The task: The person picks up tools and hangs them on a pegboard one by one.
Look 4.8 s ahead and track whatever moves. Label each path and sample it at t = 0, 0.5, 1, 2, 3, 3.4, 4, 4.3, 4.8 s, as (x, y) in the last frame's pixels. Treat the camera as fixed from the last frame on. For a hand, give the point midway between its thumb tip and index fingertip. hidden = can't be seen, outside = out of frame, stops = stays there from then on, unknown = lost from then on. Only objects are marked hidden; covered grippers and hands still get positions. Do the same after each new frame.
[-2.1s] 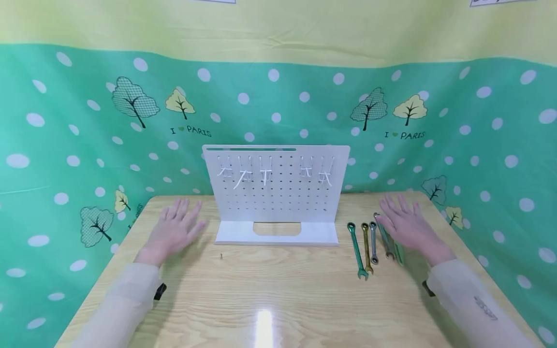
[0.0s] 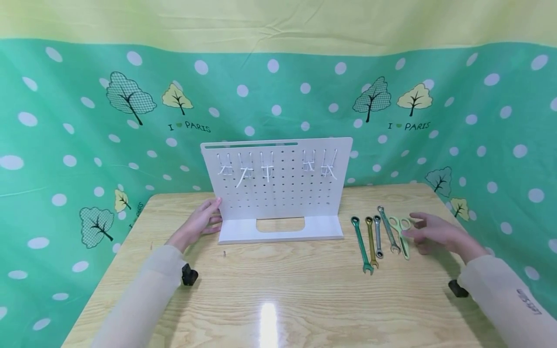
light green scissors: (402, 234) (402, 234) (403, 236) (405, 228) (350, 213) (342, 203) (338, 198) (337, 195) (333, 192)
right hand: (408, 224) (404, 231) (404, 231) (402, 226) (355, 214) (345, 206) (342, 201) (339, 198) (336, 194)

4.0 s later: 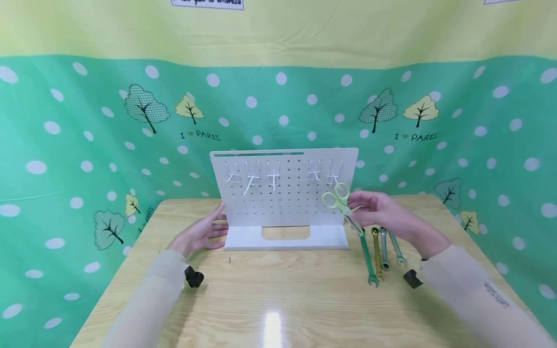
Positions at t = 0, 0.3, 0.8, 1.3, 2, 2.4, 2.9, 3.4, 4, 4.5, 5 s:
light green scissors: (343, 206) (341, 202) (338, 200) (335, 198) (336, 196) (333, 194) (333, 191) stops
right hand: (347, 209) (344, 206) (341, 202) (339, 201) (337, 199) (334, 199) (337, 200) (350, 197) (395, 223) (392, 237) (391, 239)

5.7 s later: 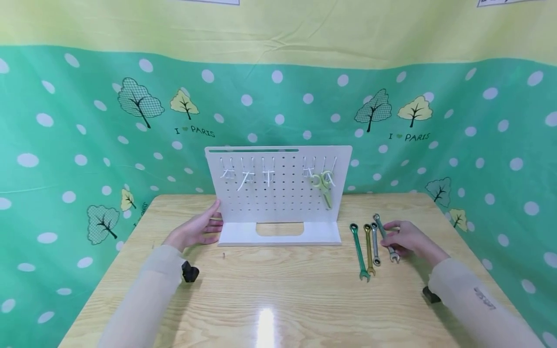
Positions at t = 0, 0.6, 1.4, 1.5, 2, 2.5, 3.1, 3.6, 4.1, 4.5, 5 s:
silver combination wrench: (386, 238) (385, 237) (351, 224) (346, 221) (326, 211) (320, 210) (309, 200) (306, 192) stops
right hand: (382, 238) (382, 237) (349, 226) (344, 224) (322, 210) (316, 212) (306, 202) (299, 202) (298, 207) (302, 208) (307, 210)

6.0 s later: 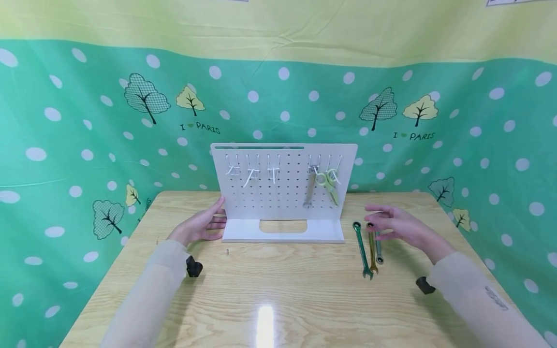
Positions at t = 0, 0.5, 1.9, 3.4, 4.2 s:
short silver double-ring wrench: (379, 245) (379, 245) (379, 241) (371, 231) (327, 225)
right hand: (367, 215) (381, 226) (376, 236) (365, 224) (319, 220)

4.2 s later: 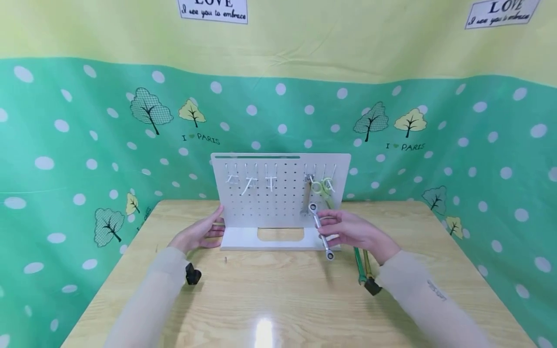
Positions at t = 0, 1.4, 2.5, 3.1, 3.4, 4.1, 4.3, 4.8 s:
short silver double-ring wrench: (321, 231) (275, 215) (272, 203) (272, 199) stops
right hand: (315, 226) (270, 210) (266, 216) (268, 214) (268, 212) (268, 216) (270, 219) (275, 225)

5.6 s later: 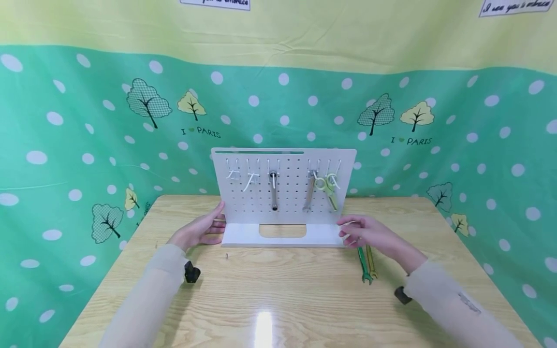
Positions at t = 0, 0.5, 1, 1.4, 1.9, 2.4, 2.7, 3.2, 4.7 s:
gold combination wrench: (370, 257) (370, 257) (370, 257) (372, 249) (372, 249) (373, 248) (375, 248) (376, 249) (331, 242)
right hand: (338, 228) (373, 232) (370, 243) (368, 245) (368, 245) (368, 246) (367, 247) (369, 247) (320, 232)

